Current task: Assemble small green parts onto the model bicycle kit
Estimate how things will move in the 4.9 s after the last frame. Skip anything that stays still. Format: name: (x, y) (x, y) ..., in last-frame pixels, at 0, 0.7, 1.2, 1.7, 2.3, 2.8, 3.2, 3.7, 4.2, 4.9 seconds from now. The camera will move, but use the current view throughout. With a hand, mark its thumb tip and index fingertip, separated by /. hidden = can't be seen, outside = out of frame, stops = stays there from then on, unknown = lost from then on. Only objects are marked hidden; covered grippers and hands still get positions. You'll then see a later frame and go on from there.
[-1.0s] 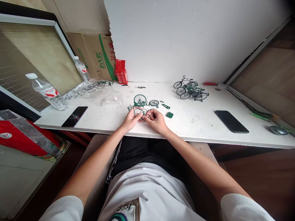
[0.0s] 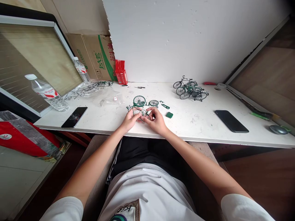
small black screwdriver: hidden hidden (153, 115) (152, 113) (151, 110) (149, 110) (149, 110) (149, 110) (149, 111) (146, 112)
right hand: (142, 117)/(147, 111) (144, 116)/(147, 111) (154, 109)/(150, 110) unknown

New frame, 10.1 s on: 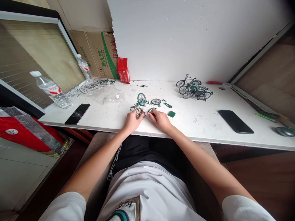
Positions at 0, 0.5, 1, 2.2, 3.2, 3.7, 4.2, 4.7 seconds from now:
small black screwdriver: (149, 113) (150, 108) (152, 109) (155, 107) (160, 109) hidden hidden hidden
right hand: (148, 114)/(150, 116) (153, 109)/(153, 113) (150, 112)/(155, 112) (157, 105)/(157, 109) (163, 109)/(163, 110) (153, 116)/(150, 113) (154, 116)/(153, 114) (152, 115)/(152, 112)

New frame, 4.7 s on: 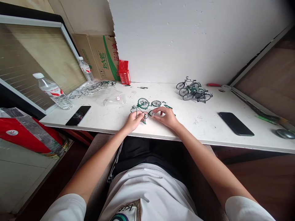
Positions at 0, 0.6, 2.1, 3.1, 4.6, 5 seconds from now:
right hand: (152, 116)/(153, 113) (147, 122)/(152, 119) (159, 105)/(160, 111) (168, 104)/(166, 106) (168, 103)/(170, 98) (167, 102)/(171, 99)

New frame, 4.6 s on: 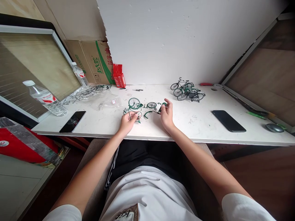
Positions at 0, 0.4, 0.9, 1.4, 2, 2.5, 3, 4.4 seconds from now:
green chain guard piece: (163, 106) (162, 104) (160, 105) (160, 105) (154, 108) (141, 123) (142, 118) (142, 117)
left hand: (139, 114)/(138, 114) (139, 114)/(138, 114) (139, 114)/(138, 115) (135, 112)/(134, 113) (136, 112)/(135, 113) (136, 112)/(135, 113) (141, 115)/(140, 115) (144, 122)/(141, 115)
right hand: (163, 104)/(164, 99) (162, 103)/(165, 101) (161, 103)/(164, 101) (160, 103)/(163, 102) (153, 107)/(155, 105) (140, 125)/(142, 120) (142, 120)/(144, 115) (143, 117)/(144, 116)

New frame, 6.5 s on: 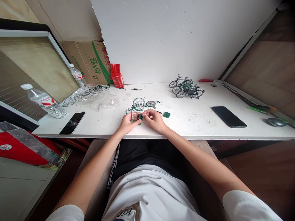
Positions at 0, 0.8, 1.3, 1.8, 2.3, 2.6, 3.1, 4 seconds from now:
partly assembled green model bicycle: (137, 111) (134, 110) (136, 111) (134, 110) (129, 108) (130, 108) stops
green chain guard piece: (140, 117) (139, 115) (140, 116) (139, 115) (135, 112) (136, 113) stops
left hand: (143, 121)/(141, 114) (142, 119)/(139, 113) (143, 121)/(140, 115) (142, 119)/(139, 114) (139, 115)/(137, 111) (140, 116)/(137, 112) stops
right hand: (143, 114)/(143, 115) (142, 120)/(141, 119) (144, 115)/(144, 115) (145, 113)/(146, 114) (154, 110)/(151, 109) (151, 114)/(148, 112) stops

